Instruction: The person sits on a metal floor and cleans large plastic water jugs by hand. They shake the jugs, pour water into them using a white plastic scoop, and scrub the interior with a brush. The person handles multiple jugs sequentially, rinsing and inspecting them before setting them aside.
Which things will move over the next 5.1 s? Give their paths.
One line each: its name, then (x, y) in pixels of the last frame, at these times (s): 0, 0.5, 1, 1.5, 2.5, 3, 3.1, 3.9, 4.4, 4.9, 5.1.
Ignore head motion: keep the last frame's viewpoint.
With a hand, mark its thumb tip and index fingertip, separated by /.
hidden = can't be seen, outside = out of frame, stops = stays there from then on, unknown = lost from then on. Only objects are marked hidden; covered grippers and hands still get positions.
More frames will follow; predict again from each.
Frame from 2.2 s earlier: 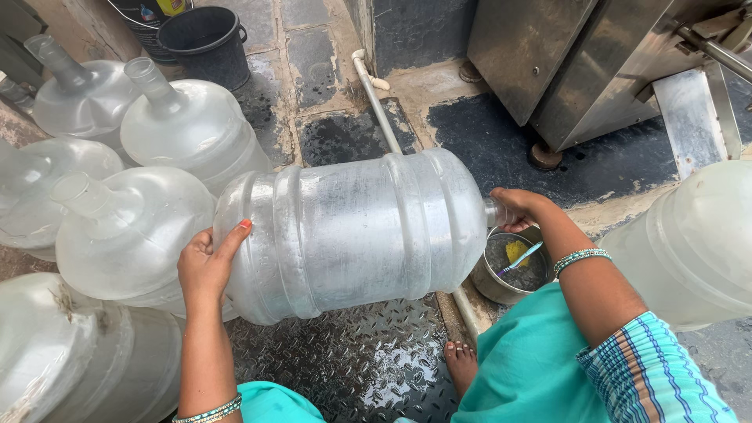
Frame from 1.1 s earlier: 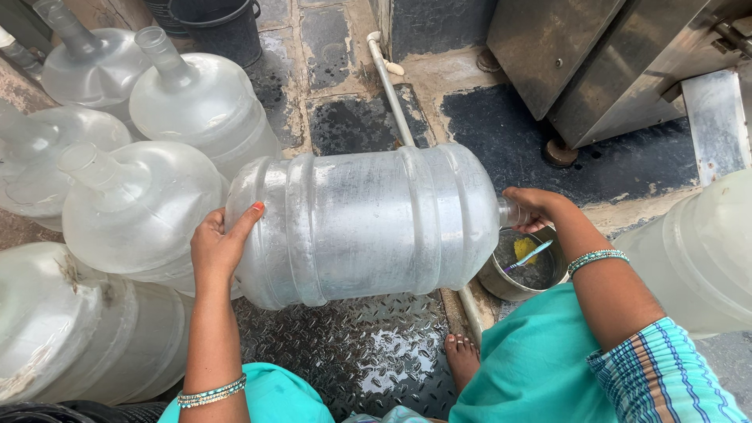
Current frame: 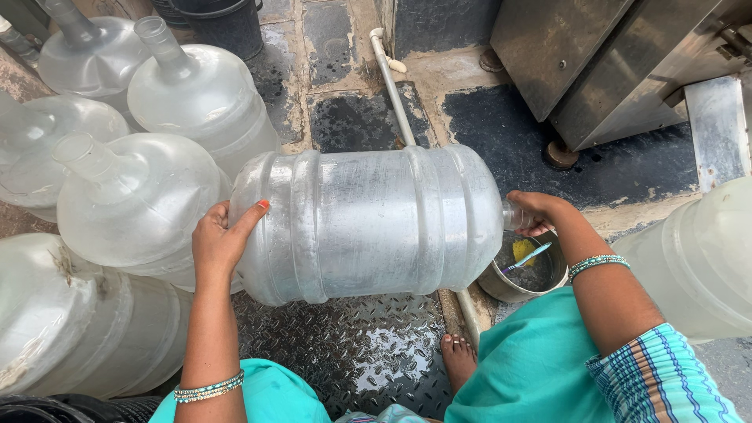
left hand: (265, 208)/(245, 208) (265, 208)/(246, 208) (274, 210)/(239, 207) (273, 214)/(246, 211) (278, 217)/(243, 214) (277, 215)/(244, 213) (278, 215)/(245, 213) (268, 217)/(234, 212) (271, 219)/(236, 213) stops

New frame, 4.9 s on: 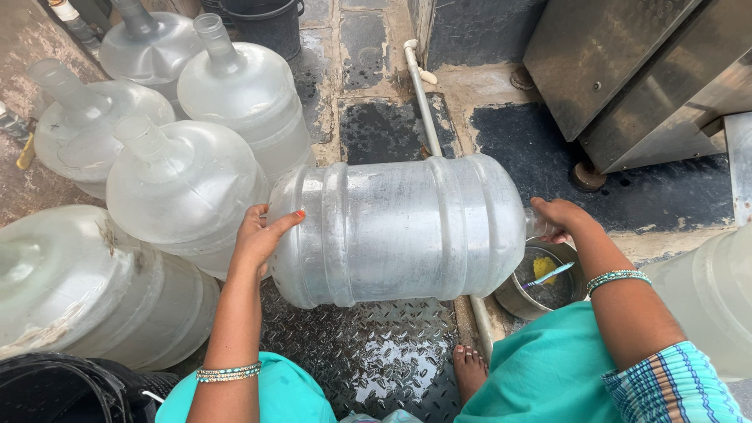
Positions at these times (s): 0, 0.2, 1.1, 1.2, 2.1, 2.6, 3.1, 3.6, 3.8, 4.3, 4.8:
large clear plastic water jug: (398, 230) (398, 230) (398, 233) (398, 233) (403, 235) (406, 244) (399, 230) (387, 224) (393, 225) stops
left hand: (300, 215)/(265, 207) (301, 216)/(264, 207) (301, 217)/(263, 203) (302, 216)/(263, 203) (303, 223)/(277, 219) (308, 226)/(279, 232) (304, 220)/(265, 219) (285, 207)/(252, 212) (288, 210)/(262, 218) (287, 207)/(262, 216) (290, 205)/(258, 211)
right hand: (534, 202)/(538, 232) (534, 202)/(540, 233) (532, 204)/(539, 233) (533, 204)/(540, 234) (537, 205)/(542, 235) (538, 207)/(545, 236) (537, 202)/(536, 226) (529, 187)/(522, 216) (530, 188)/(522, 215) (531, 193)/(527, 200) (537, 191)/(531, 196)

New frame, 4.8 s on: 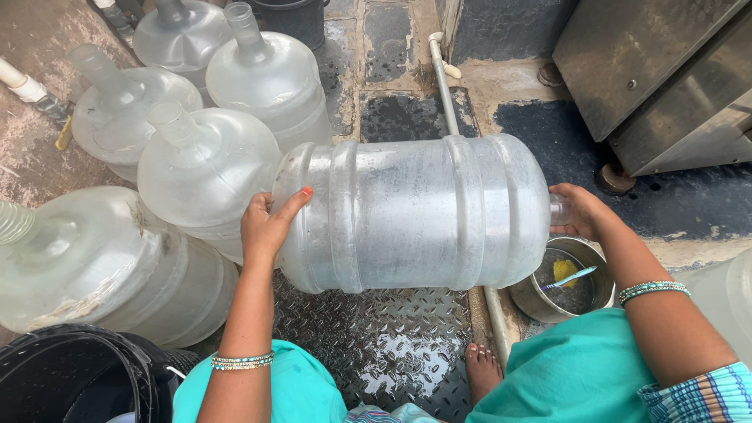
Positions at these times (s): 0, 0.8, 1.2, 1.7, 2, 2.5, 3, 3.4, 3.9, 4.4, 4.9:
large clear plastic water jug: (412, 213) (451, 123) (417, 225) (414, 118) (416, 238) (446, 115) (432, 149) (446, 122) (463, 110) (418, 195) (431, 112)
left hand: (310, 191)/(278, 197) (335, 229)/(251, 127) (314, 190)/(298, 195) (260, 189)/(199, 122) (313, 200)/(283, 206) (272, 201)/(213, 125) (265, 177)/(252, 143) (288, 177)/(245, 124) (251, 176)/(246, 122) (307, 174)/(288, 166) (273, 215)/(197, 135)
right hand: (558, 186)/(551, 192) (587, 121)/(570, 121) (564, 187)/(556, 200) (625, 126)/(601, 127) (561, 186)/(553, 203) (662, 109)/(618, 110) (628, 145)/(603, 154) (643, 122)/(613, 131) (677, 143)/(667, 142) (577, 178)/(563, 201) (667, 123)/(637, 106)

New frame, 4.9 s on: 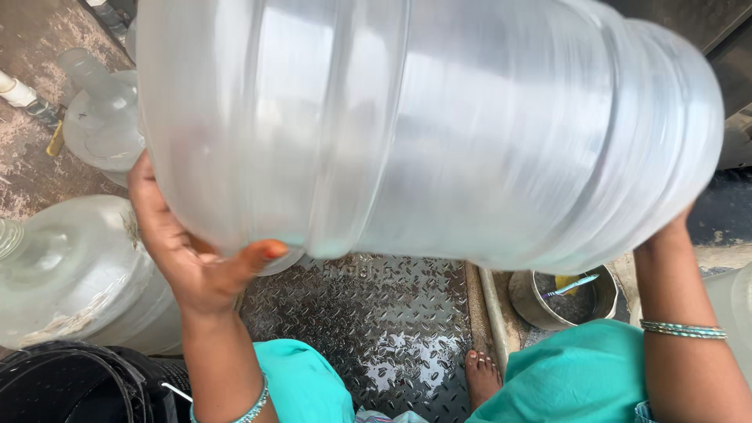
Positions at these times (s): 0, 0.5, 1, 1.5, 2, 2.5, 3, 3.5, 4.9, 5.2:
large clear plastic water jug: (435, 123) (425, 234) (437, 132) (425, 187) (435, 134) (440, 126) (423, 186) (450, 134) (425, 241) (443, 121)
left hand: (264, 242)/(183, 153) (322, 201)/(299, 209) (277, 220)/(194, 137) (302, 189)/(264, 170) (286, 207)/(241, 141) (228, 197)/(230, 142) (301, 181)/(279, 162) (236, 242)/(204, 154) (324, 201)/(300, 216) (258, 202)/(226, 134)
right hand: (687, 133)/(655, 113) (572, 189)/(566, 197) (677, 132)/(646, 119) (605, 163)/(588, 171) (619, 148)/(595, 145) (657, 149)/(633, 136) (588, 165)/(566, 181) (701, 126)/(664, 127) (567, 204)/(564, 235) (684, 144)/(647, 148)

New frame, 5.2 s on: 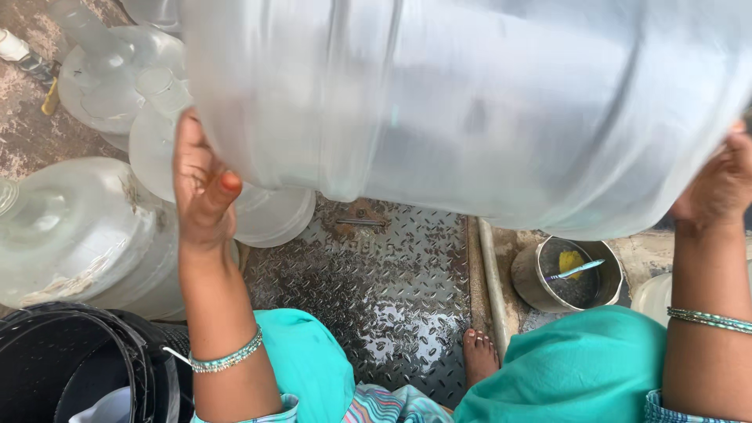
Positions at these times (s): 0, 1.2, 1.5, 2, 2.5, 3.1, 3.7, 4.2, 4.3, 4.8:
large clear plastic water jug: (464, 100) (456, 116) (426, 216) (430, 119) (439, 190) (477, 111) (498, 34) (527, 72) (511, 56) (587, 59)
left hand: (265, 182)/(231, 107) (281, 203)/(192, 127) (319, 172)/(285, 187) (240, 263)/(130, 142) (312, 177)/(302, 165) (294, 190)/(250, 118) (292, 265)/outside unknown
right hand: (721, 133)/(679, 136) (693, 120)/(652, 116) (587, 179)/(577, 193) (716, 108)/(688, 99) (627, 160)/(609, 172) (677, 132)/(653, 132) (694, 145)/(653, 108) (456, 178)/(444, 150) (452, 175)/(441, 148) (450, 190)/(439, 167)

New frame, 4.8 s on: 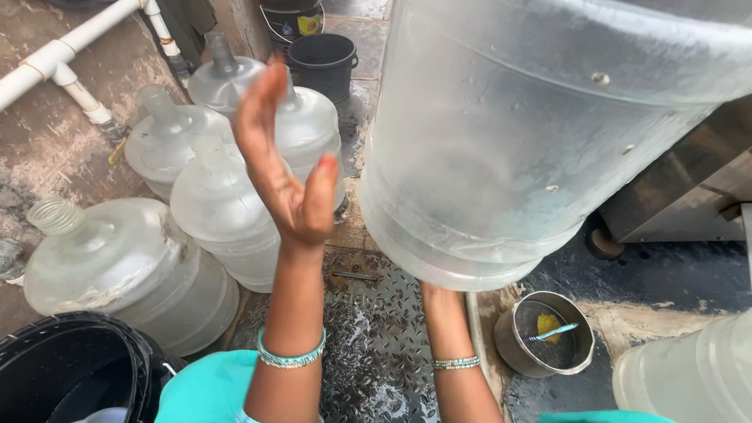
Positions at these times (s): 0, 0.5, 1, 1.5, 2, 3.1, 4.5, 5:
large clear plastic water jug: (523, 129) (581, 173) (622, 203) (649, 159) (662, 145) (672, 190) (411, 258) hidden
white plastic scoop: (105, 416) (105, 416) (105, 416) (105, 416) (105, 416) (105, 416) (105, 416) outside
left hand: (329, 186)/(280, 106) (555, 279)/(511, 252) (580, 246)/(539, 242) (605, 247)/(565, 229) (580, 214)/(550, 221) (624, 226)/(606, 224) (413, 197)/(458, 229) outside/(85, 391)
right hand: (426, 221)/(420, 206) (550, 229)/(540, 218) (589, 261)/(579, 255) (609, 252)/(596, 236) (602, 221)/(585, 207) (619, 238)/(600, 226) (417, 207)/(440, 193) unknown

